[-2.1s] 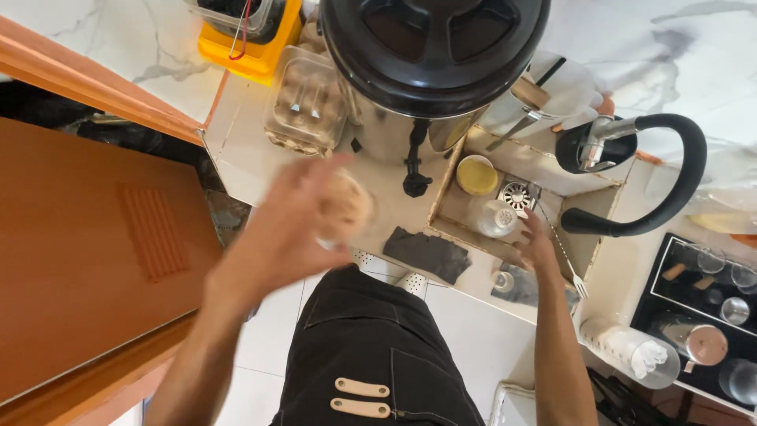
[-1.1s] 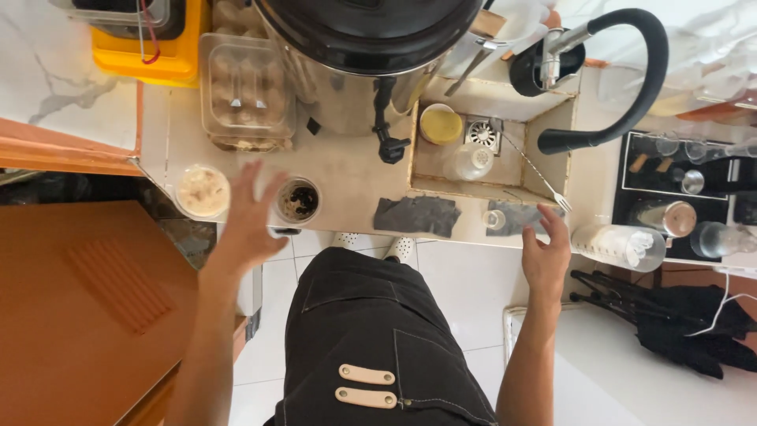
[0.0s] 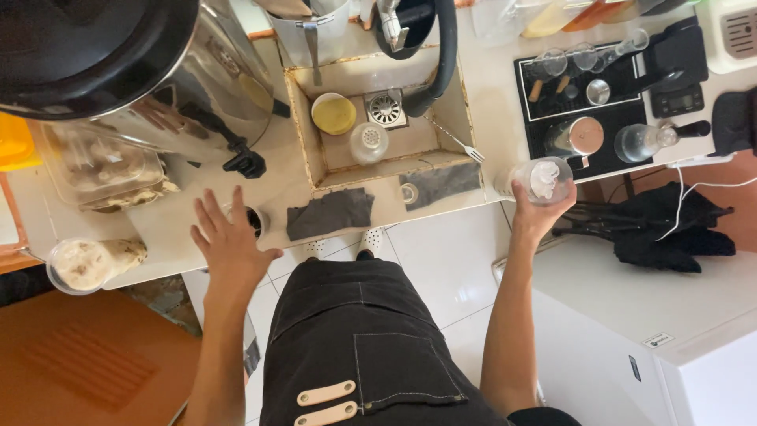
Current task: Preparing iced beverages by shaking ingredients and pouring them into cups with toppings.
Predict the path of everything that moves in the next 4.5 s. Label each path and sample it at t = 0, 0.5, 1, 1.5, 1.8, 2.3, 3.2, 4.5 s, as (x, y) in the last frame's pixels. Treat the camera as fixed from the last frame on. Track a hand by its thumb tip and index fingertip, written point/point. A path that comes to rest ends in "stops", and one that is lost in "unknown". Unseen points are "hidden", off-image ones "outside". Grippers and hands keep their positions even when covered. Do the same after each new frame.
translucent shaker body: (536, 181) (495, 186) (495, 184) (495, 184) (495, 184) (495, 184) (498, 193) (483, 198)
translucent domed shaker strainer lid: (634, 143) (634, 143) (634, 143) (678, 157) (563, 177) (509, 190) (500, 191) (489, 196)
small clear shaker cap: (662, 136) (662, 136) (662, 136) (694, 178) (568, 189) (570, 155) (520, 155) (508, 197)
left hand: (284, 252)/(238, 190) (431, 225)/(429, 186) (455, 216)/(461, 165) (496, 193)/(494, 146) (557, 194)/(590, 143) (519, 214)/(524, 175) (513, 211)/(512, 171) (465, 216)/(479, 169)
right hand: (510, 184)/(569, 178) (465, 200)/(521, 174) (636, 169)/(695, 150) (676, 163)/(704, 164) (550, 187)/(581, 167) (567, 157)/(584, 137) (503, 153)/(516, 136) (459, 205)/(518, 185)

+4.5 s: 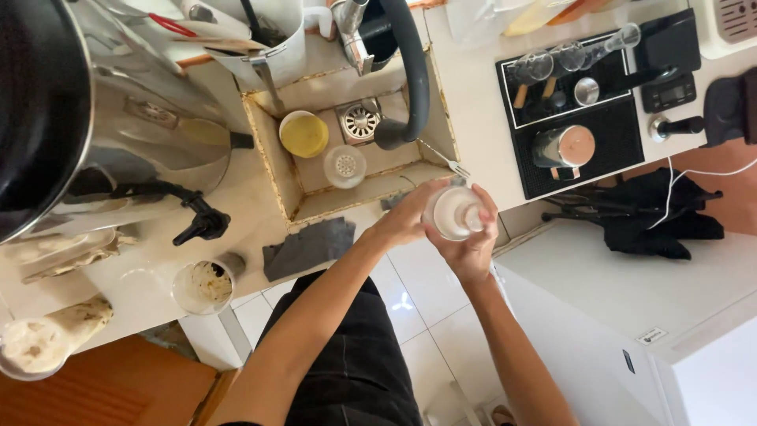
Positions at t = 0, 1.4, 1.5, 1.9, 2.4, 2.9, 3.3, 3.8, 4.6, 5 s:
translucent shaker body: (450, 217) (513, 311) (463, 347) (510, 347) (460, 368) (480, 306) (473, 312) (415, 342) (490, 298) (456, 397)
translucent domed shaker strainer lid: (457, 213) (588, 244) (538, 254) (577, 273) (510, 273) (551, 231) (535, 234) (467, 243) (547, 215) (513, 268)
small clear shaker cap: (474, 218) (642, 250) (585, 248) (625, 276) (546, 268) (592, 231) (573, 237) (498, 232) (584, 215) (546, 263)
left hand: (436, 229)/(447, 180) (341, 269)/(351, 202) (339, 264)/(351, 203) (342, 259)/(355, 209) (339, 253)/(353, 214) (332, 243)/(351, 212) (358, 243)/(353, 223) (355, 241)/(350, 221) (350, 237)/(346, 219) (345, 236)/(345, 223)
right hand: (424, 224)/(482, 207) (600, 301)/(553, 225) (579, 312)/(552, 237) (591, 322)/(577, 246) (557, 323)/(532, 250) (575, 281)/(546, 230) (548, 278)/(521, 218) (512, 284)/(521, 215) (577, 275)/(528, 213) (565, 328)/(493, 251)

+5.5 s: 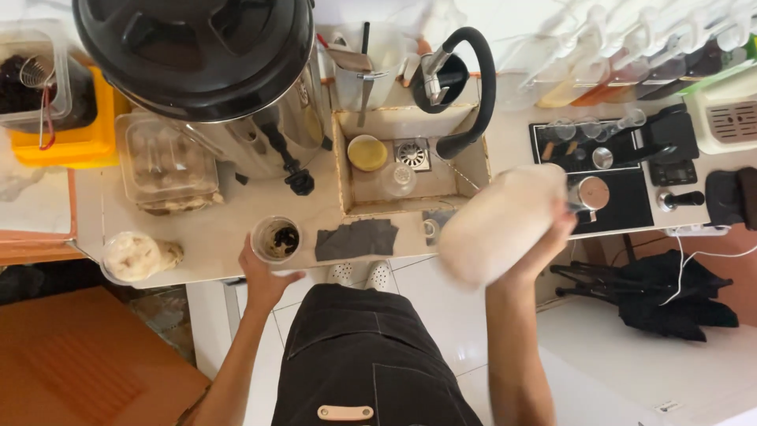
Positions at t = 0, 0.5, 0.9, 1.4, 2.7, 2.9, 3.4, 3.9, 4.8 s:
clear plastic cup with dark topping: (277, 240) (363, 240) (369, 237) stops
translucent shaker body: (487, 237) (483, 234) (468, 229) (496, 238) (437, 277) (434, 253) (469, 257) (475, 264) (436, 283)
translucent domed shaker strainer lid: (533, 193) (535, 191) (521, 195) (552, 202) (485, 204) (489, 193) (524, 205) (520, 206) (476, 201)
small clear shaker cap: (552, 178) (555, 176) (543, 186) (573, 191) (501, 181) (511, 174) (543, 188) (534, 187) (489, 172)
left hand: (302, 276)/(256, 237) (367, 260)/(355, 223) (313, 241)/(316, 206) (326, 235)/(334, 209) (365, 240)/(367, 219) (365, 240)/(367, 220) (358, 238)/(357, 219) (355, 239)/(349, 219) (343, 244)/(342, 223)
right hand: (569, 217)/(530, 183) (545, 215)/(520, 181) (528, 207)/(519, 179) (555, 219)/(541, 179) (509, 226)/(508, 190) (509, 217)/(495, 187) (529, 232)/(498, 210) (519, 233)/(508, 201) (494, 233)/(473, 206)

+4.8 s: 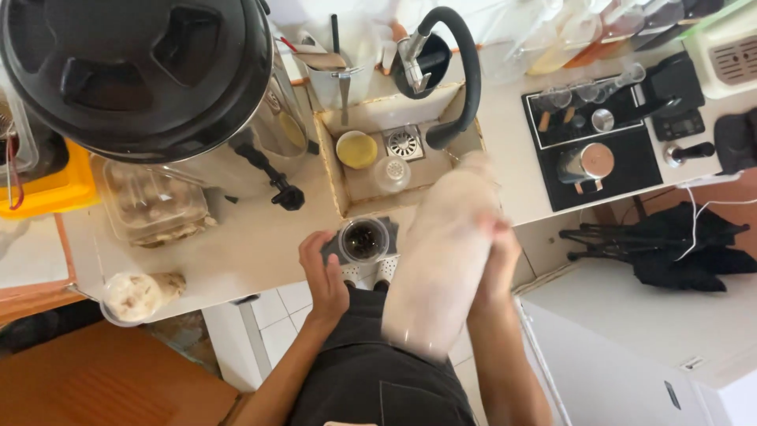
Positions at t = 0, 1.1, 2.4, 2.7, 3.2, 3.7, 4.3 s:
translucent shaker body: (434, 288) (503, 269) (474, 283) (437, 288) (456, 267) (418, 316) (425, 306)
translucent domed shaker strainer lid: (465, 198) (552, 200) (517, 198) (475, 189) (493, 193) (445, 216) (446, 211)
small clear shaker cap: (475, 166) (572, 171) (528, 172) (484, 156) (500, 169) (452, 185) (450, 177)
left hand: (334, 256)/(331, 235) (336, 255)/(328, 229) (328, 244)/(318, 220) (344, 239)/(335, 217) (356, 233)/(347, 211) (361, 239)/(356, 217) (355, 240)/(349, 219)
right hand: (488, 230)/(462, 201) (566, 227)/(506, 187) (540, 232)/(508, 195) (506, 236)/(484, 200) (493, 238)/(490, 181) (474, 262)/(448, 214) (462, 248)/(461, 175)

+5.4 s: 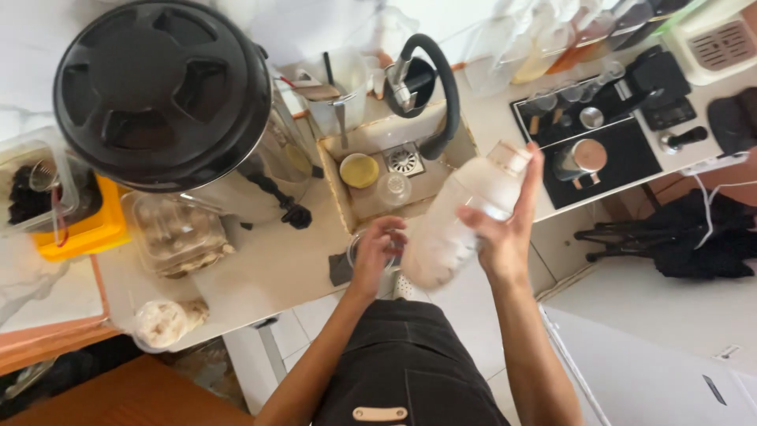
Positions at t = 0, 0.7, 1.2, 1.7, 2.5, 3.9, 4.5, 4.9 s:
translucent shaker body: (447, 240) (475, 209) (521, 229) (519, 246) (506, 263) (400, 238) stops
translucent domed shaker strainer lid: (490, 182) (527, 189) (556, 213) (540, 235) (522, 261) (339, 237) stops
small clear shaker cap: (510, 157) (553, 170) (565, 196) (515, 204) (455, 213) stops
left hand: (385, 237)/(394, 221) (437, 193)/(475, 192) (472, 196)/(483, 185) (603, 168)/(569, 171) (518, 272)/(519, 214) (353, 242)/(331, 227) (346, 235)/(337, 228) (338, 232)/(337, 226)
right hand: (461, 216)/(520, 154) (638, 241)/(533, 153) (486, 257)/(512, 210) (483, 259)/(524, 232) (487, 281)/(506, 252) (413, 259)/(403, 217) (415, 253)/(397, 218) (415, 253)/(394, 219)

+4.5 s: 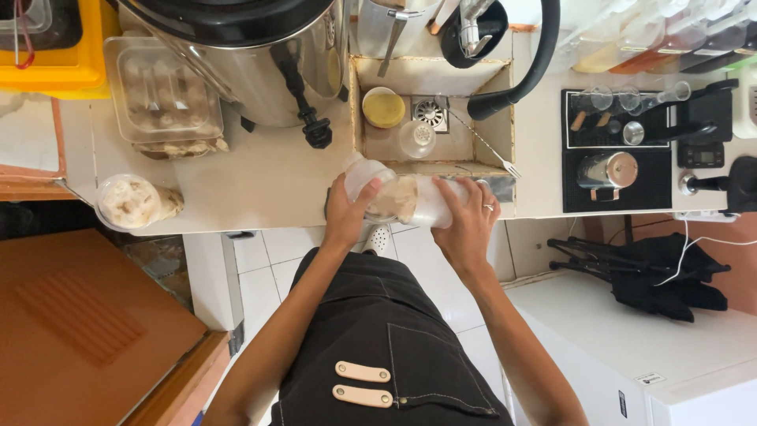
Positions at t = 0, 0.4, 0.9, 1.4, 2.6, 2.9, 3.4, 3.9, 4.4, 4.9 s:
translucent shaker body: (428, 201) (427, 200) (426, 200) (445, 213) (436, 201) (435, 199) (434, 196) (436, 188) (434, 188) (427, 197)
translucent domed shaker strainer lid: (367, 180) (364, 177) (363, 178) (382, 194) hidden hidden hidden hidden hidden hidden
left hand: (375, 183)/(362, 170) (367, 176)/(362, 168) (362, 172)/(355, 168) (379, 178)/(367, 166) (387, 170)/(379, 176) (387, 170)/(379, 175) (387, 166)/(375, 175) (388, 160)/(377, 170) (393, 159)/(377, 171) (389, 164)/(373, 179)
right hand: (439, 223)/(435, 180) (439, 223)/(433, 180) (435, 227)/(436, 179) (432, 237)/(469, 193) (450, 223)/(435, 178) (452, 222)/(432, 178) (454, 219)/(430, 173) (454, 211)/(429, 166) (458, 209)/(423, 166) (432, 220)/(436, 174)

